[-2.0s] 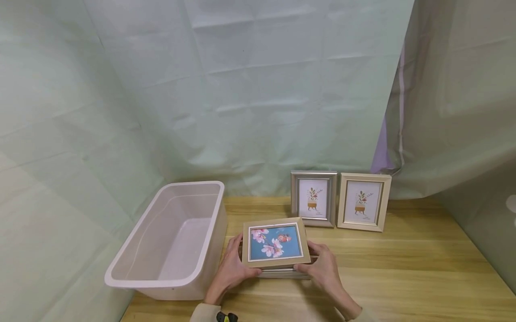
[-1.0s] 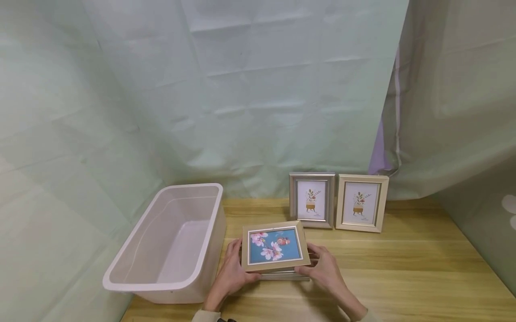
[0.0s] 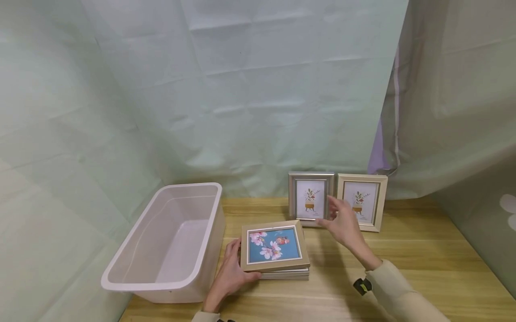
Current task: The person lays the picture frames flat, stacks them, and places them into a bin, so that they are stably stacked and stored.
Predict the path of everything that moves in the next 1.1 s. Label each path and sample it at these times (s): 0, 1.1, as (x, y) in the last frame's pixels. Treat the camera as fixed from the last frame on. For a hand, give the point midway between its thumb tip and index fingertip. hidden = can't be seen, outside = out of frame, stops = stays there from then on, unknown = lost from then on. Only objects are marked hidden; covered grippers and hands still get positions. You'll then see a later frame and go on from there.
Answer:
right hand: (315, 210) (317, 181)

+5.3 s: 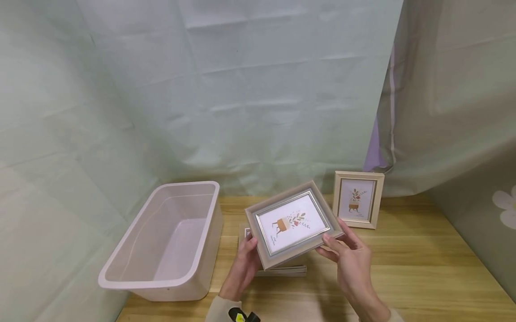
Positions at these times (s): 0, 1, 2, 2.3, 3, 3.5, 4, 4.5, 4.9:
silver picture frame with deer print: hidden (288, 230) (278, 233) (274, 234) (269, 236) stops

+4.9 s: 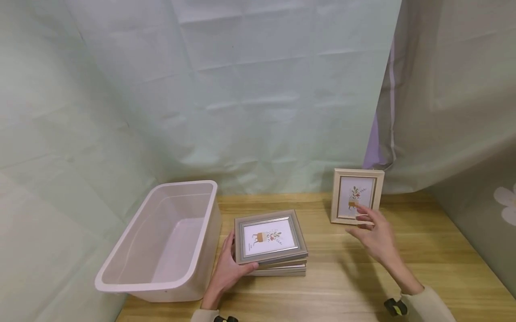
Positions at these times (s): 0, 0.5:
right hand: (343, 217) (370, 189)

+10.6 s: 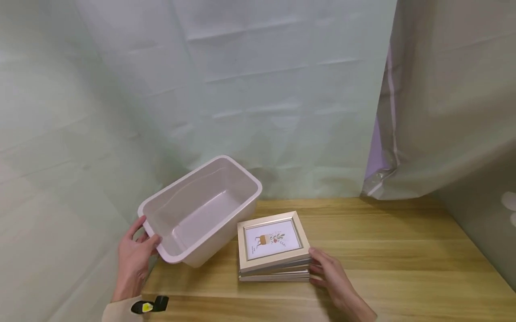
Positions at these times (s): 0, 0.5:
white plastic bin: (201, 212) (222, 202)
left hand: (143, 227) (165, 199)

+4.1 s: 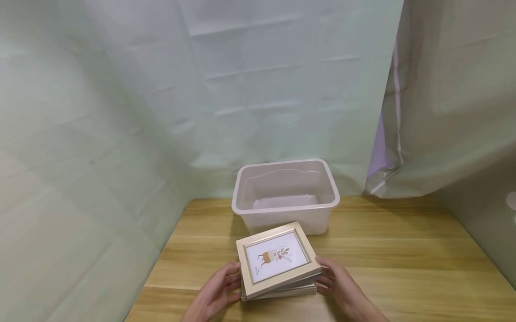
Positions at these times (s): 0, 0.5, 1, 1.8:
silver-edged picture frame: (281, 292) (282, 292) (283, 294) (282, 305)

